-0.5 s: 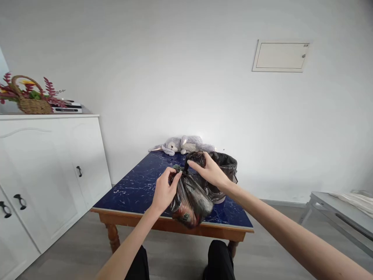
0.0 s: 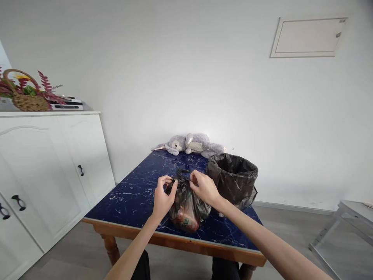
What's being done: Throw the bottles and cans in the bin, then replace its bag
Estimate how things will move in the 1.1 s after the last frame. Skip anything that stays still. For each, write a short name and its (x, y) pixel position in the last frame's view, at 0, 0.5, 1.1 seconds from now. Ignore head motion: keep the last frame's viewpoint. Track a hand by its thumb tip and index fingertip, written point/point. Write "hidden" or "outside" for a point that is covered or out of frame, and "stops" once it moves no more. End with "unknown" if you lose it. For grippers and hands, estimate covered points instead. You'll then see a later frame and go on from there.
black plastic bag of bottles and cans: (188, 205) (183, 197) (185, 198)
left hand: (176, 182)/(172, 180) (171, 180)/(173, 176) (167, 181)/(167, 181)
right hand: (193, 181)/(192, 181) (190, 178)/(185, 177) (194, 179)/(189, 176)

